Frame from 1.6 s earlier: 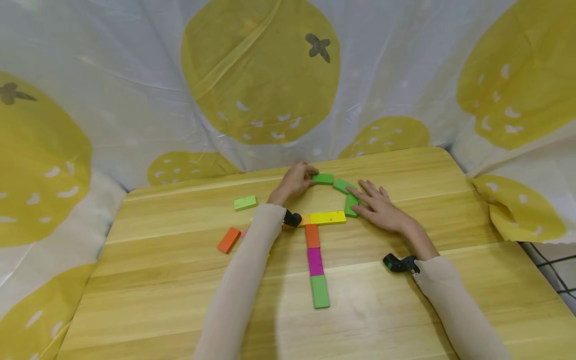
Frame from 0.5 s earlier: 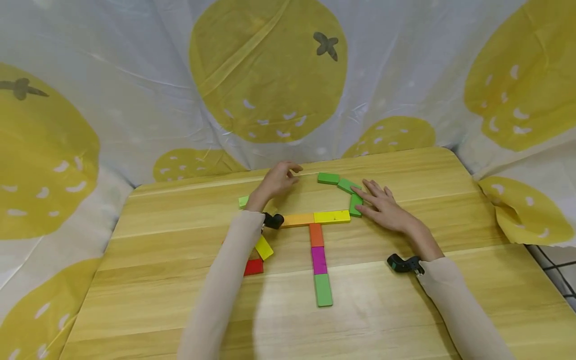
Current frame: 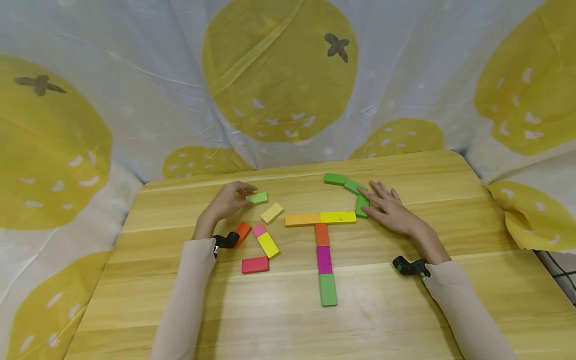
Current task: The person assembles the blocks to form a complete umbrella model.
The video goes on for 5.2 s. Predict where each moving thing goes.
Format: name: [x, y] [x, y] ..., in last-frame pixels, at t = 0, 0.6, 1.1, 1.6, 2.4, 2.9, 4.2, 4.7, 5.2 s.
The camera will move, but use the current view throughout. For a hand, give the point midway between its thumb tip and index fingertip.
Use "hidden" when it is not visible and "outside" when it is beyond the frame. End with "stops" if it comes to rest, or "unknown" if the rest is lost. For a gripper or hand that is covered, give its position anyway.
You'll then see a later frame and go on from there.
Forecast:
light green block: [257, 199] [259, 195] [275, 189] [300, 183] [313, 179] stops
left hand: [249, 196] [250, 197] [267, 190] [293, 184] [304, 179] [306, 178] [259, 214] [266, 214] [270, 217]

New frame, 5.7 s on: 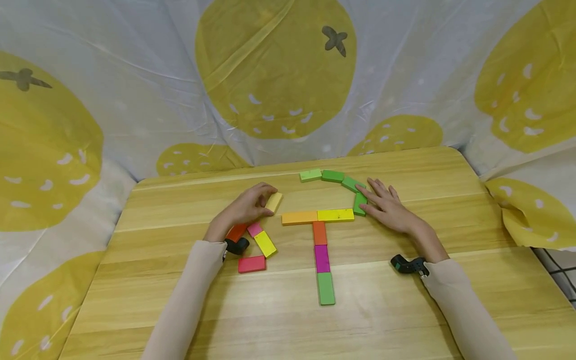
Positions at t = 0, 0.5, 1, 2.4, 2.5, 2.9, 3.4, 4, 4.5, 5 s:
pale yellow block: [274, 202] [285, 190] [289, 186] hidden hidden hidden hidden hidden hidden [290, 184]
left hand: [270, 203] [280, 191] [283, 186] [297, 184] [297, 185] stops

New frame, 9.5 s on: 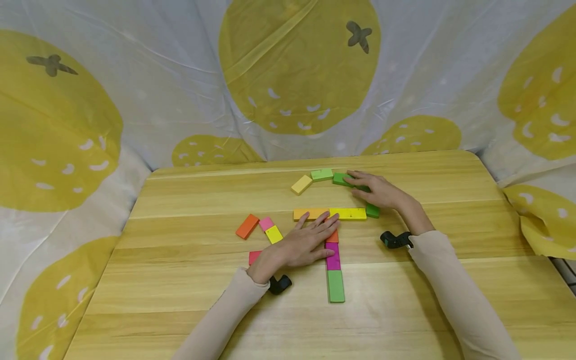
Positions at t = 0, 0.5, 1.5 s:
right hand: [343, 185] [329, 174] [314, 176]

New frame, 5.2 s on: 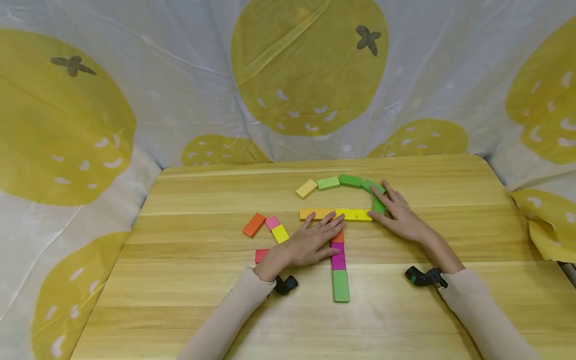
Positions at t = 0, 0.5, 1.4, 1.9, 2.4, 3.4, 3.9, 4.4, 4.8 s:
orange block: [255, 225] [255, 225] [255, 225] [255, 223] [255, 223] [284, 204] [293, 207] stops
left hand: [338, 237] [312, 221] [247, 225] [248, 225] [248, 223] [278, 205] [287, 208] [288, 206] [288, 203]

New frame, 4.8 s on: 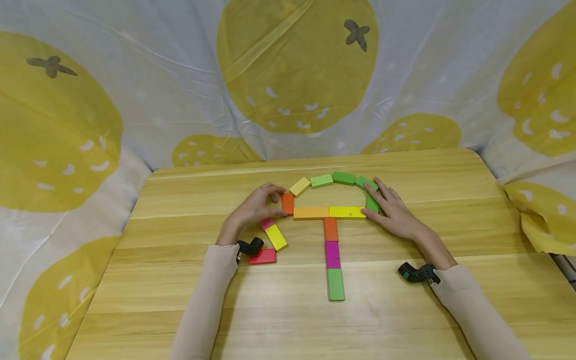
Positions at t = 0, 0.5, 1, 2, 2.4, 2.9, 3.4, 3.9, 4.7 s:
left hand: [281, 203] [301, 180] [311, 181] stops

